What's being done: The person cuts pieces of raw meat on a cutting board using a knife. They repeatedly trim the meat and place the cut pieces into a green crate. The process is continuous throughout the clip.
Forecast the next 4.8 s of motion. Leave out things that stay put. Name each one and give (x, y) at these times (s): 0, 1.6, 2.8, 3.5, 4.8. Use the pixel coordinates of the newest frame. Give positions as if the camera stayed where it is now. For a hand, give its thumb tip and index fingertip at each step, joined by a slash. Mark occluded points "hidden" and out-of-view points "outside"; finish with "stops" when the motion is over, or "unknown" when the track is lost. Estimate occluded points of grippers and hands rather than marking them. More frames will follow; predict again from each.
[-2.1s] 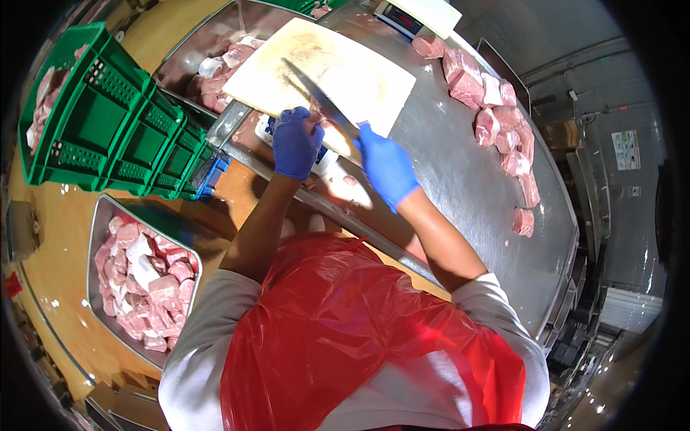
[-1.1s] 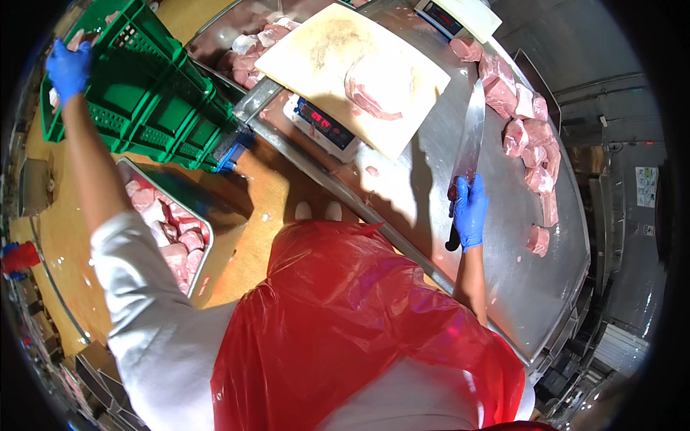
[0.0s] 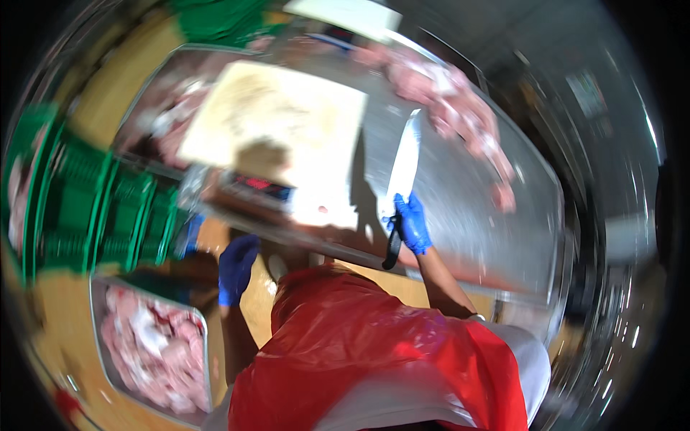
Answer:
large knife with black handle: (402, 185) (454, 235) (412, 161) (318, 159) (405, 165)
blocky pork loin piece with white fat cap: (503, 196) (404, 154) (299, 130) (299, 130) (307, 121)
left hand: (256, 248)/(256, 236) (370, 170)/(368, 158) (268, 212)/(261, 203) (317, 183)/(315, 172) (328, 147)/(323, 126)
right hand: (398, 194)/(393, 194) (449, 241)/(446, 240) (430, 168)/(432, 162) (336, 160)/(326, 151) (406, 185)/(406, 186)

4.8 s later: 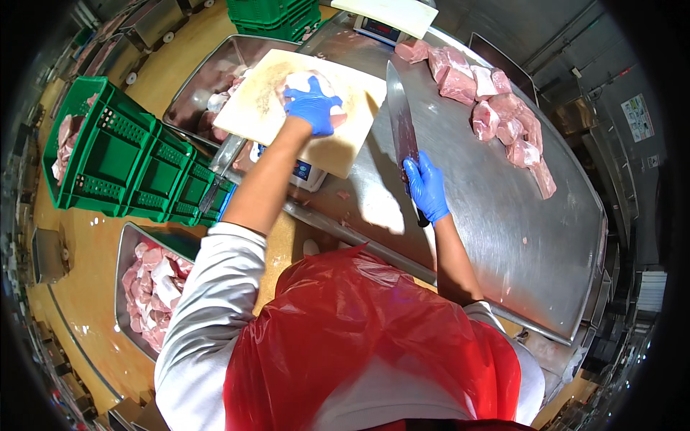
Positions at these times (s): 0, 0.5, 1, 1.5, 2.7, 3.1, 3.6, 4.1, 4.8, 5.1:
large knife with black handle: (406, 142) (329, 126) (361, 164) (319, 113) (378, 158) (392, 164) (297, 102) (384, 152) (382, 176) (405, 173)
blocky pork loin piece with white fat cap: (314, 99) (312, 113) stops
small meat trimming: hidden hidden hidden (326, 146) (234, 161) (50, 125) hidden hidden hidden hidden
small meat trimming: hidden hidden hidden hidden hidden hidden hidden (290, 144) (264, 144) (55, 129)
left hand: (334, 124)/(332, 105) (301, 137)/(290, 135) (284, 149)/(279, 150) (330, 151)/(322, 142) (219, 155)/(225, 156) (70, 108)/(58, 106) (279, 151)/(279, 139) (294, 138)/(285, 131) (256, 143)/(257, 147) (57, 129)/(59, 128)
right hand: (406, 162)/(409, 164) (349, 155)/(358, 150) (383, 178)/(382, 170) (341, 145)/(348, 138) (383, 184)/(392, 181) (396, 187)/(404, 186) (313, 130)/(323, 125) (404, 180)/(412, 173) (397, 188)/(398, 179) (411, 199)/(418, 196)

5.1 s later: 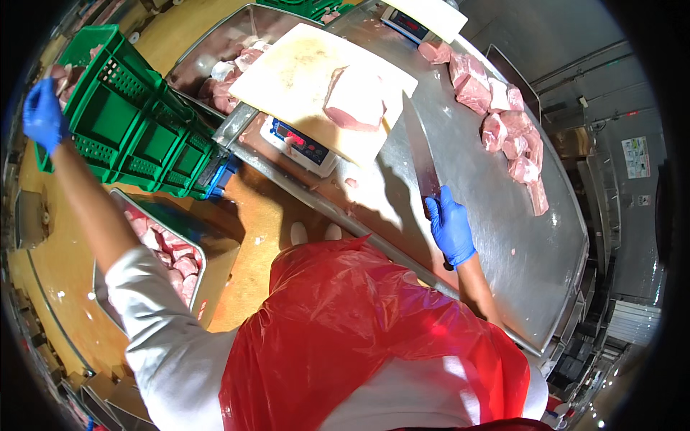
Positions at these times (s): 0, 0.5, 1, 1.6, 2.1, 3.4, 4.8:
large knife with black handle: (427, 175) (421, 145) (437, 186) (425, 154) (434, 168) (298, 91) (427, 143)
blocky pork loin piece with white fat cap: (355, 98) (361, 101) (336, 98) stops
small meat trimming: hidden hidden hidden hidden hidden (309, 111) (54, 70)
left hand: (54, 76)/(55, 76) (373, 95)/(345, 65) (276, 109)/(279, 95) (281, 157)/(280, 156) unknown
right hand: (429, 200)/(436, 198) (419, 170)/(425, 172) (430, 203)/(431, 207) (422, 173)/(425, 176) (428, 187)/(430, 191) (322, 106)/(326, 100) (436, 163)/(442, 161)

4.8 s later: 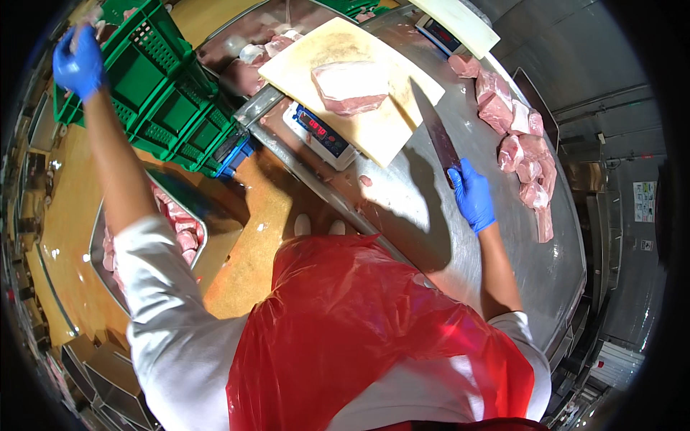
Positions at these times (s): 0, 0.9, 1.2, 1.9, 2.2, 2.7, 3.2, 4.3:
large knife with black handle: (444, 149) (396, 130) (397, 66) (443, 141) (388, 99) (432, 132) (408, 120) (485, 240)
small meat trimming: hidden hidden hidden hidden (341, 114) (316, 125) (86, 42) hidden
left hand: (87, 20)/(78, 27) (313, 98)/(311, 81) (324, 108)/(323, 92) (295, 138)/(290, 135) (347, 111)/(344, 106) (314, 128)/(307, 129) (93, 51)/(92, 46) (413, 201)/(423, 195)
right hand: (451, 170)/(456, 169) (391, 152)/(389, 152) (393, 69)/(390, 69) (457, 148)/(461, 146) (407, 126)/(412, 121) (449, 141)/(445, 133) (408, 122)/(395, 120) (481, 243)/(476, 242)

